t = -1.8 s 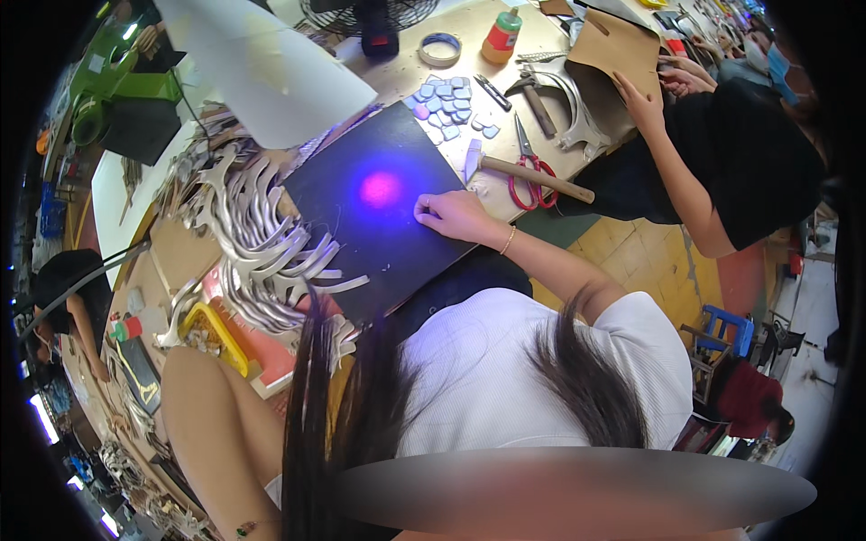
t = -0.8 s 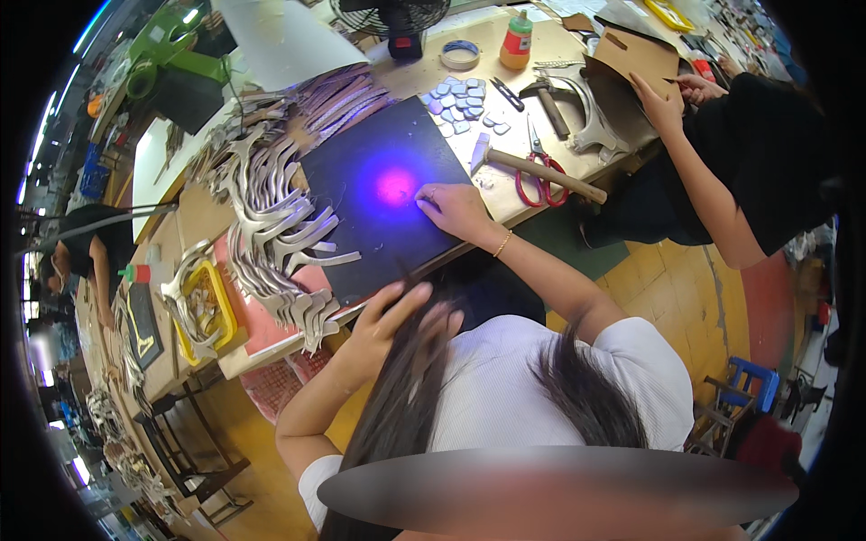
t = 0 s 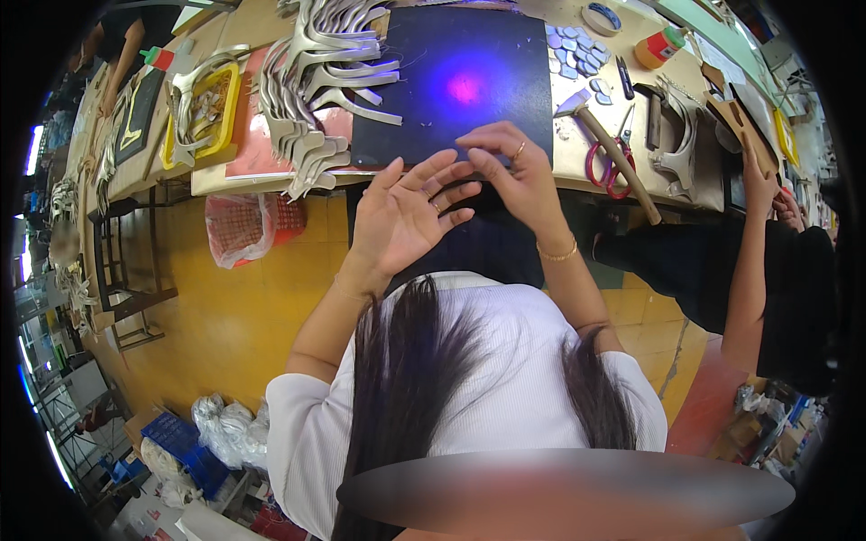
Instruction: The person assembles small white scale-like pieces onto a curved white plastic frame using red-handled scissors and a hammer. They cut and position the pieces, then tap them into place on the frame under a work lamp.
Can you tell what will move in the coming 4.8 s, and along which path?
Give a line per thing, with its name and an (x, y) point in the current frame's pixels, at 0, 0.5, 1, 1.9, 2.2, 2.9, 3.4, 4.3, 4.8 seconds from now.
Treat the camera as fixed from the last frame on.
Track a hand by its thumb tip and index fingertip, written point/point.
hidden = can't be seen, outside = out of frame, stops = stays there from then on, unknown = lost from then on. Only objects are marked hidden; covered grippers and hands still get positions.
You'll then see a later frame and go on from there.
left hand: (393, 159)/(453, 151) (402, 135)/(470, 121) (394, 99)/(467, 81) (397, 60)/(487, 86) (403, 83)/(481, 92) (396, 177)/(395, 201) (357, 218)/(349, 226) (261, 31)/(277, 20) (302, 12)/outside
right hand: (479, 148)/(470, 136) (476, 135)/(470, 124) (474, 90)/(471, 88) (489, 79)/(487, 77) (483, 101)/(484, 80) (500, 114)/(498, 102) (483, 117)/(478, 106) unknown

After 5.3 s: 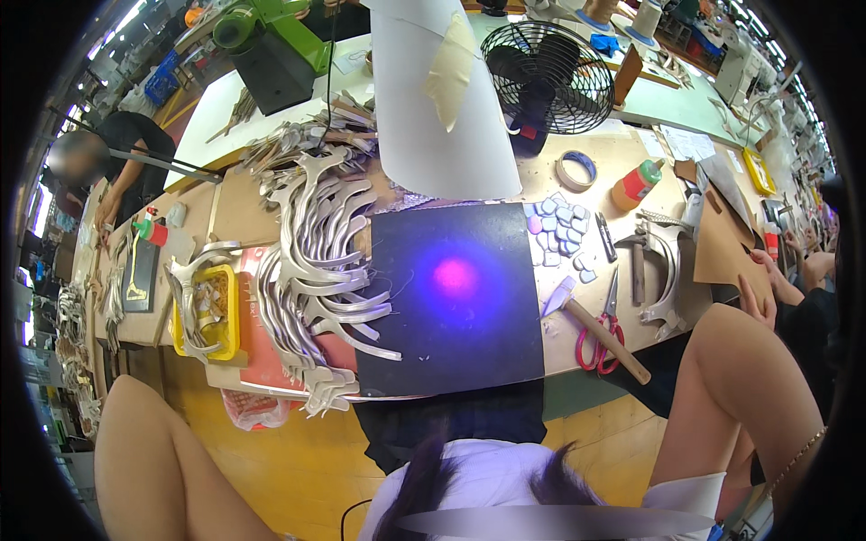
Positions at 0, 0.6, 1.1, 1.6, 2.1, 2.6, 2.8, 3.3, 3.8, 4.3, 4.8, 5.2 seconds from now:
left hand: (315, 334)/(330, 308) (319, 328)/(333, 295) (336, 324)/(351, 289) (384, 334)/(399, 288) unknown

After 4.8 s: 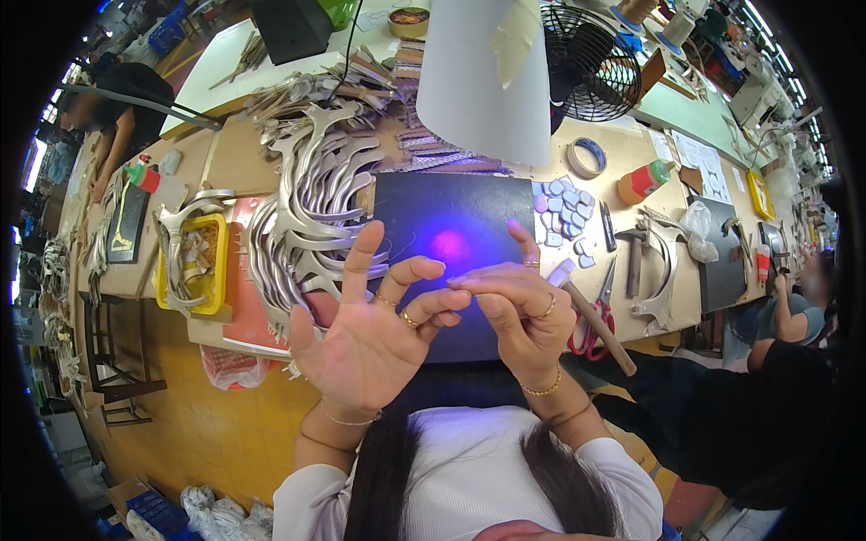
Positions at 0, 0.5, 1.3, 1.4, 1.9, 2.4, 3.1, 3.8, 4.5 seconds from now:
left hand: (273, 297)/(371, 217) (433, 329)/(378, 231) (399, 305)/(387, 219) (399, 307)/(387, 217) (399, 313)/(389, 214) (416, 332)/(377, 205) (427, 326)/(408, 200) (397, 317)/(417, 207) (401, 311)/(386, 226)
right hand: (468, 295)/(462, 287) (461, 302)/(476, 277) (469, 291)/(464, 280) (469, 290)/(467, 281) (467, 293)/(468, 283) (482, 289)/(479, 285) (484, 293)/(487, 294) (493, 269)/(504, 268) (459, 287)/(471, 271)

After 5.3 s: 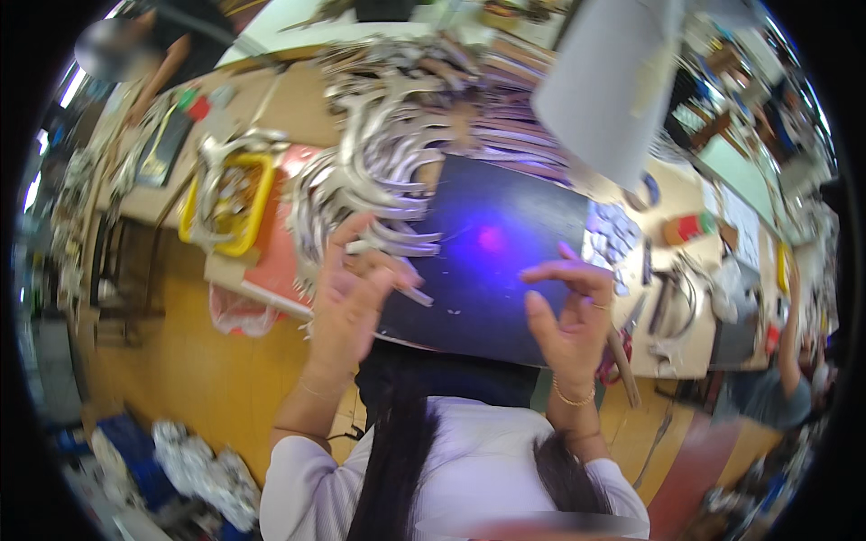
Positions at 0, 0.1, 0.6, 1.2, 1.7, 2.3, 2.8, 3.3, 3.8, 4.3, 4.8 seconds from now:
wooden-handled hammer with silver head: (620, 354) (620, 354) (620, 354) (620, 354) (620, 354) (620, 354) (620, 354) (620, 354) (620, 354) (614, 343) (609, 334)
curved silvery-white branched frame piece: hidden hidden hidden hidden (315, 189) (268, 190) (449, 238) (444, 250) (440, 251) (440, 236) (440, 236)
left hand: (384, 273)/(366, 210) (285, 273)/(256, 243) (235, 323)/(235, 308) (313, 201)/(318, 207) (311, 172)/(304, 169) (285, 192)/(284, 163) (493, 277)/(505, 245) (508, 305)/(511, 264) (504, 299)/(508, 263) (524, 246)/(519, 223) (517, 244)/(514, 229)
right hand: (525, 297)/(555, 268) (534, 289)/(561, 263) (506, 280)/(522, 259) (561, 275)/(566, 270) (569, 268)/(575, 264) (569, 198)/(569, 196) (539, 161)/(539, 148) (538, 188)/(542, 184) (519, 228)/(519, 226) (560, 245)/(559, 235) (608, 369)/(620, 358)

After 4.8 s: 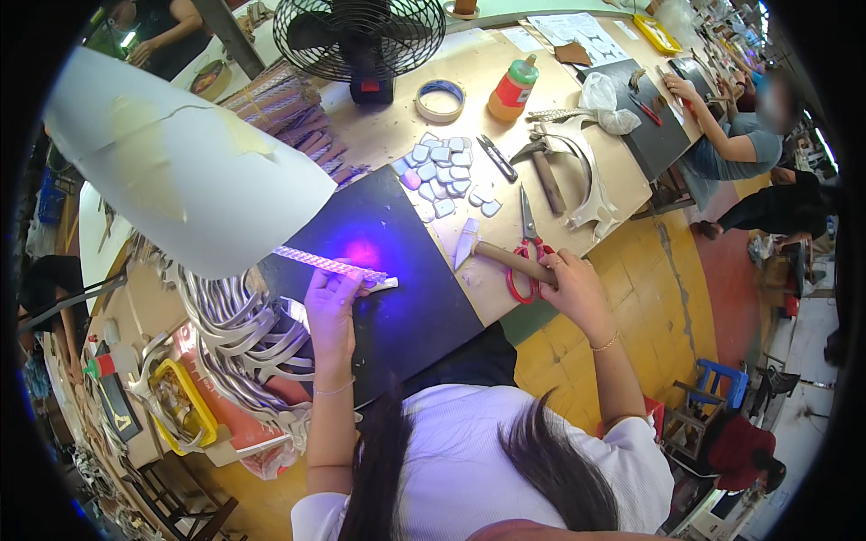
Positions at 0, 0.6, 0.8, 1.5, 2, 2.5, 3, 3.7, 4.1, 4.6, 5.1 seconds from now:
wooden-handled hammer with silver head: (511, 260) (426, 222) (406, 215) (413, 227) stops
red-handled scissors: (530, 246) (530, 246) (530, 246) (530, 245) (553, 325) (526, 341) (524, 344) (534, 352) (540, 348) stops
woven checkered strip: (330, 265) (311, 282) (306, 291) (346, 275) (429, 243) (449, 237) (450, 238) (490, 245) (492, 246) (473, 227) (475, 226)
left hand: (355, 272)/(345, 259) (344, 285)/(336, 278) (337, 293)/(331, 286) (381, 282)/(371, 267) (458, 264)/(463, 257) (474, 251)/(481, 253) (477, 254)/(479, 255) (513, 267)/(513, 271) (514, 265)/(513, 269) (500, 247)/(501, 247) (500, 249)/(497, 250)
right hand: (545, 280)/(547, 262) (456, 264)/(457, 228) (433, 253)/(430, 221) (538, 278)/(549, 244) (538, 342)/(529, 325) (528, 377)/(501, 341) (520, 379)/(503, 351) (506, 368)/(525, 376) (515, 363)/(522, 372) (521, 370)/(520, 363) (520, 371)/(522, 362)

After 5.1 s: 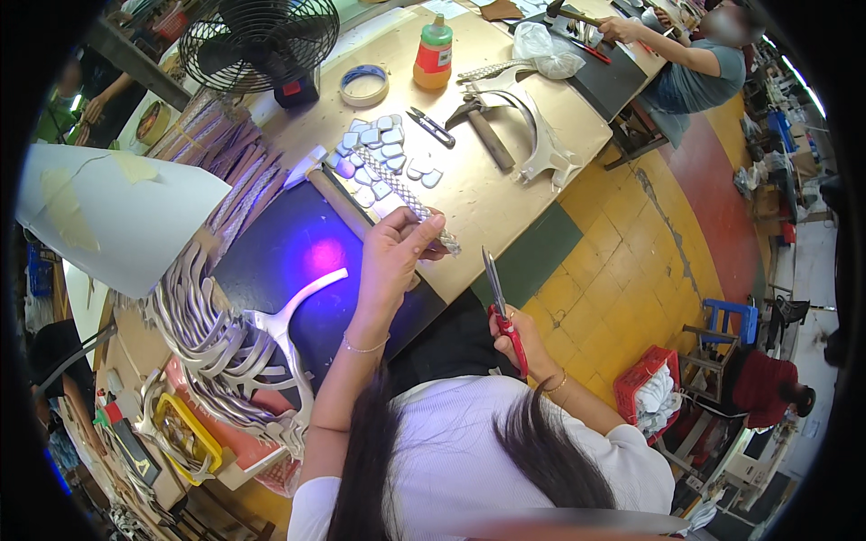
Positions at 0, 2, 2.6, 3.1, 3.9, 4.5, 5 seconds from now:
red-handled scissors: (502, 311) (488, 317) (478, 315) stops
woven checkered strip: (409, 199) (400, 211) (396, 214) stops
left hand: (438, 217)/(439, 219) (430, 228)/(430, 230) (423, 233)/(423, 234) stops
right hand: (492, 344)/(500, 333) (472, 327)/(491, 331) (464, 324)/(480, 325) (460, 323)/(476, 322) (468, 319)/(481, 324) stops

